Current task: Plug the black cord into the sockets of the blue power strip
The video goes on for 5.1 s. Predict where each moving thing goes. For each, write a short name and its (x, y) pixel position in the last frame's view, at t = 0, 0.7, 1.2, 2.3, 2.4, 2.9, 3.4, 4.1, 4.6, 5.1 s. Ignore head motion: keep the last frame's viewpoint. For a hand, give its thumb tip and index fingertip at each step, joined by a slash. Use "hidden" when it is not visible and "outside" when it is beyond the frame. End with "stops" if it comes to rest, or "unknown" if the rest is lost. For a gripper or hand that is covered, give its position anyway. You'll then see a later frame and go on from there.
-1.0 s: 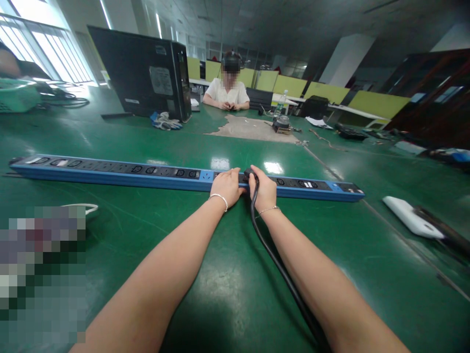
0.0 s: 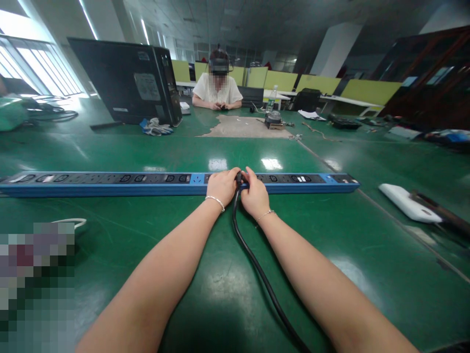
black power cord plug: (239, 178) (192, 170) (197, 176) (147, 172) (149, 174) (150, 177) (172, 164) (197, 176) (227, 167) (240, 175)
left hand: (238, 178)/(240, 172) (196, 174)/(196, 166) (201, 180)/(201, 173) (152, 176)/(152, 166) (154, 178)/(153, 168) (156, 180)/(155, 171) (175, 169)/(173, 158) (200, 180)/(201, 173) (230, 172)/(229, 163) (238, 175)/(241, 170)
right hand: (247, 189)/(245, 168) (244, 191)/(237, 177) (244, 191)/(236, 178) (243, 190)/(237, 178) (243, 190)/(237, 178) (243, 190)/(237, 178) (243, 190)/(237, 178) (250, 188)/(245, 173) stops

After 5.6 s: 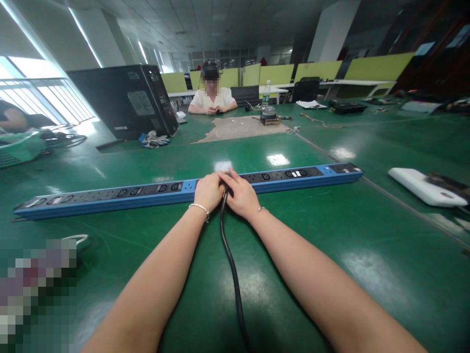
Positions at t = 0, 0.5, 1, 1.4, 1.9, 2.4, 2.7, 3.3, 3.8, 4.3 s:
black power cord plug: (225, 185) (234, 167) (285, 168) (279, 170) (278, 173) (317, 164) (320, 165) (316, 169) (342, 155) (329, 168)
left hand: (222, 182)/(225, 173) (230, 189)/(223, 176) stops
right hand: (226, 189)/(219, 174) (237, 175)/(231, 165) (290, 170)/(286, 164) (282, 173)/(279, 165) (284, 174)/(280, 167) (322, 169)/(320, 161) (325, 170)/(322, 162) (323, 173)/(320, 165) (343, 166)/(341, 157) (336, 171)/(331, 164)

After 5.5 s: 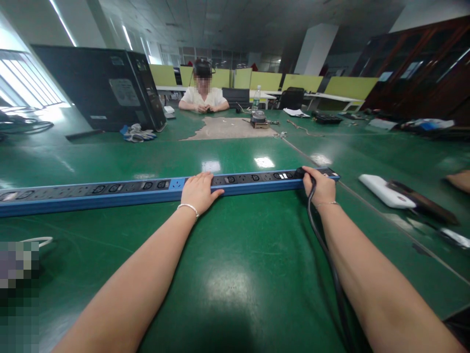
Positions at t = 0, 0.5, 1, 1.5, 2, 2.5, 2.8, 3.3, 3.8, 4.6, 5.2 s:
black power cord plug: (301, 174) (314, 160) (270, 171) (267, 177) (254, 169) (217, 177) (217, 179) (215, 181) (222, 181) (189, 163) (175, 181)
left hand: (222, 190)/(213, 175) (222, 190)/(213, 175) (222, 190)/(213, 175) (223, 190)/(213, 175) (223, 190)/(213, 175) (219, 187)/(210, 171) (218, 186)/(210, 169) (215, 184)/(212, 167) (220, 181)/(222, 173) (191, 168)/(192, 157) (177, 184)/(180, 176)
right hand: (306, 174)/(303, 168) (313, 169)/(310, 161) (276, 175)/(271, 168) (270, 181)/(264, 172) (261, 175)/(254, 164) (220, 180)/(213, 172) (219, 181)/(215, 172) (219, 184)/(215, 173) (233, 188)/(227, 176) (228, 193)/(224, 175) (228, 193)/(224, 175)

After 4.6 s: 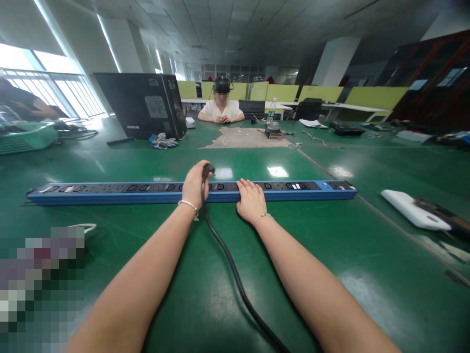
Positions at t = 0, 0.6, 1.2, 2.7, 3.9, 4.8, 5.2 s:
black power cord plug: (208, 170) (194, 185) (175, 172) (140, 176) (194, 186) (232, 181) (231, 182)
left hand: (209, 174)/(210, 164) (196, 188)/(198, 181) (181, 176)/(179, 168) (152, 178)/(150, 171) (197, 187)/(199, 180) (234, 183)/(234, 175) (236, 183)/(234, 176)
right hand: (241, 199)/(237, 182) (240, 199)/(237, 182) (240, 199)/(238, 182) (240, 199)/(238, 182) (240, 199)/(238, 182) (249, 194)/(248, 180) (249, 193)/(248, 180)

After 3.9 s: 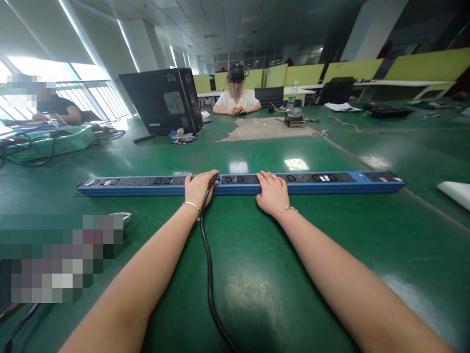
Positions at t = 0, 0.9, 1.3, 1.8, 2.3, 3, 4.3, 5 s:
black power cord plug: (214, 179) (252, 174) (251, 175) (253, 181) (249, 179) (311, 174) (352, 171) (349, 176)
left hand: (217, 181)/(219, 173) (255, 176)/(254, 167) (256, 176)/(254, 169) (253, 181)/(256, 173) (249, 187)/(246, 174) (254, 189)/(245, 174) stops
right hand: (261, 192)/(258, 174) (270, 187)/(269, 173) (270, 186)/(269, 172) (269, 182)/(262, 173) (252, 170)/(256, 170) (309, 169)/(315, 172) (349, 167)/(357, 172) (344, 173)/(353, 175)

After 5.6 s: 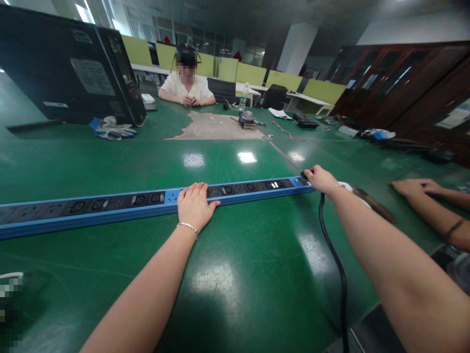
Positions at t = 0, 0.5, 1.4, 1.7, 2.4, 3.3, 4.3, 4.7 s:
black power cord plug: (306, 175) (297, 181) (292, 178) (290, 180) (290, 182) (265, 182) (263, 185) (246, 183)
left hand: (217, 200)/(209, 185) (217, 200)/(209, 185) (217, 201)/(208, 186) (218, 201)/(208, 185) (218, 201)/(208, 185) (218, 201)/(209, 185) (186, 204)/(177, 188) (184, 205)/(176, 188)
right hand: (305, 171)/(309, 173) (296, 178)/(300, 180) (291, 176)/(294, 178) (288, 178)/(292, 179) (288, 179)/(293, 180) (263, 179)/(266, 183) (260, 182)/(264, 184) (249, 180)/(248, 181)

